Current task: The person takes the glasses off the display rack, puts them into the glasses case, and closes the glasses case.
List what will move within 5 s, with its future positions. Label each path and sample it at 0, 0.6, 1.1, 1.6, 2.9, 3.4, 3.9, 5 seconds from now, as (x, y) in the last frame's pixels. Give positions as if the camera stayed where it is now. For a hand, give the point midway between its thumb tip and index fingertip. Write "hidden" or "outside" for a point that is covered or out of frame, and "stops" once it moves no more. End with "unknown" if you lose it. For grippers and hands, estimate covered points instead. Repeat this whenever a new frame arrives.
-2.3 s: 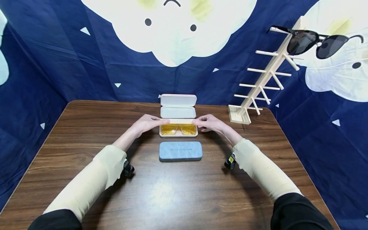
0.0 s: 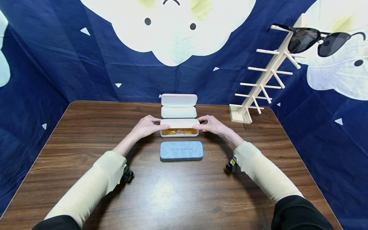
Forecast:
left hand: (160, 123) (160, 124) (160, 126) (160, 129) (159, 132) (160, 127) (170, 119) (194, 100)
right hand: (189, 125) (189, 127) (189, 128) (189, 131) (192, 133) (198, 128) (211, 120) (256, 100)

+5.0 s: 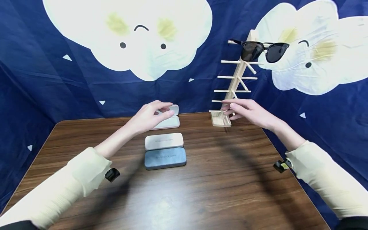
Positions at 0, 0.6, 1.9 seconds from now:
left hand: (168, 109) (181, 95) (212, 57)
right hand: (222, 103) (255, 88) (290, 52)

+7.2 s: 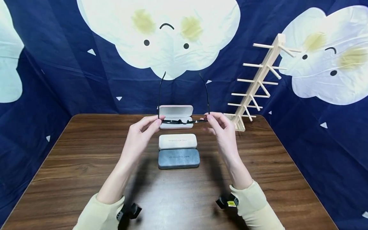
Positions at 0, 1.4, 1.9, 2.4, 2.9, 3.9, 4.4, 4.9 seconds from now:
black sunglasses: (183, 121) (181, 140) stops
left hand: (157, 119) (156, 138) (156, 138) (154, 137) (154, 133) (155, 135) stops
right hand: (203, 116) (196, 134) stops

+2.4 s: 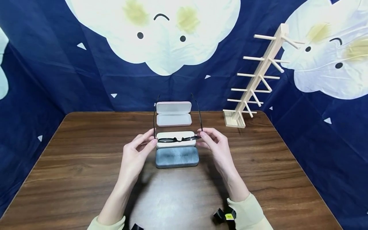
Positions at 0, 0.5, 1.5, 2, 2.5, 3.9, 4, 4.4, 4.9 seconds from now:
left hand: (150, 136) (150, 132) (151, 134) (153, 134) (153, 134) (155, 136) stops

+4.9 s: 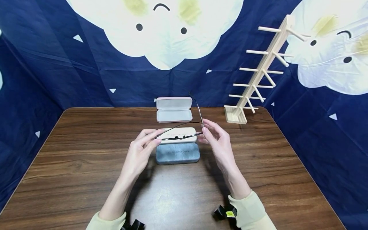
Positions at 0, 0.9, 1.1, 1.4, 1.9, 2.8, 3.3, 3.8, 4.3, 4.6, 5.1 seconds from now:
left hand: (157, 135) (157, 136) (156, 136) (156, 137) (155, 138) (153, 137) (153, 136) (153, 136) (153, 137) (156, 133) (155, 126)
right hand: (197, 125) (196, 125) (194, 127) (194, 128) (193, 129) (191, 131) (191, 133) (193, 134) (193, 135) (193, 131) (191, 125)

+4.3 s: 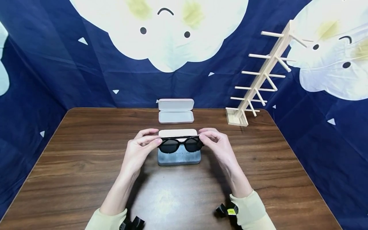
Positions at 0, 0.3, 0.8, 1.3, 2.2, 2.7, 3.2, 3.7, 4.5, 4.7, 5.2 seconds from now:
black sunglasses: (182, 144) (183, 140) (180, 133) (180, 124) (177, 116) stops
left hand: (156, 138) (158, 135) (157, 128) (156, 121) (156, 112) stops
right hand: (194, 137) (195, 133) (193, 127) (191, 118) (186, 111) stops

